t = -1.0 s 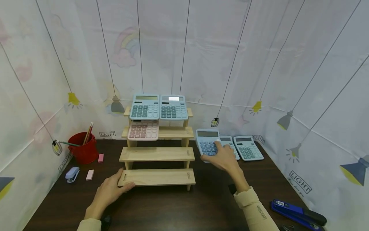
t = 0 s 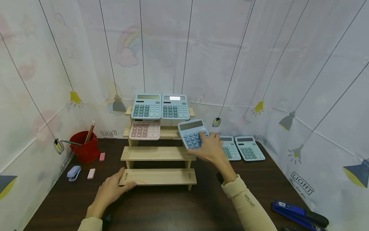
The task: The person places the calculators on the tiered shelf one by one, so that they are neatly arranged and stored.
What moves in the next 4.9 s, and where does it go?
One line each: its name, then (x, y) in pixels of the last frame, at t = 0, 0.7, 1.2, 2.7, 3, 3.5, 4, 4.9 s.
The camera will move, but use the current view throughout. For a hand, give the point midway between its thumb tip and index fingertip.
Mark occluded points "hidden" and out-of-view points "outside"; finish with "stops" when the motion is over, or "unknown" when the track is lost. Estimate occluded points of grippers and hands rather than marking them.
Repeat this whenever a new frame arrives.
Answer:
blue calculator with dark blue keys: (194, 135) (182, 134) (178, 133) (174, 129) stops
right hand: (199, 140) (187, 139) (183, 137) (178, 129) (181, 128) (206, 132) (225, 145) (231, 150)

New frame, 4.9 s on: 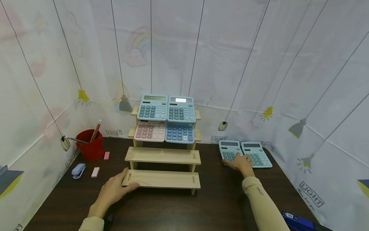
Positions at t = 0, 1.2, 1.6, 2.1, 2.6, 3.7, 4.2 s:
light teal calculator: (231, 152) (230, 156) (229, 158) (226, 161) (220, 159) (203, 166) (191, 166)
right hand: (237, 155) (234, 158) (234, 162) (232, 164) (228, 162) (211, 168) (199, 170)

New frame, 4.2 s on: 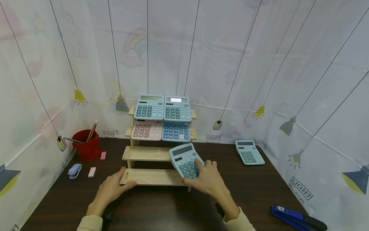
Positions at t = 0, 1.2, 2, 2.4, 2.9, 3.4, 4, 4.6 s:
light teal calculator: (187, 162) (177, 155) (164, 153) (155, 152) (146, 151) stops
right hand: (195, 167) (182, 158) (170, 159) (163, 158) (154, 157) (154, 157) (186, 155) (225, 146)

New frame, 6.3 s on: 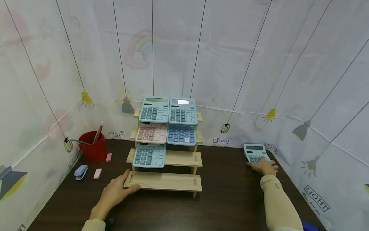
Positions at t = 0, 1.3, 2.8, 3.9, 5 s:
light teal calculator: (258, 156) (244, 164) (222, 168) (203, 167) (183, 159)
right hand: (260, 158) (247, 166) (226, 173) (209, 172) (187, 161)

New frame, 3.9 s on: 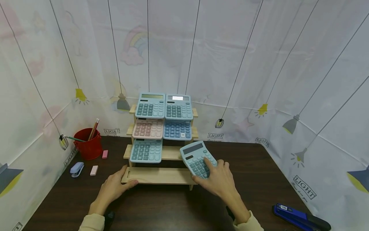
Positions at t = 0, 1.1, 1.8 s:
light teal calculator: (199, 160) (180, 154) (177, 151)
right hand: (204, 165) (183, 155) (181, 154)

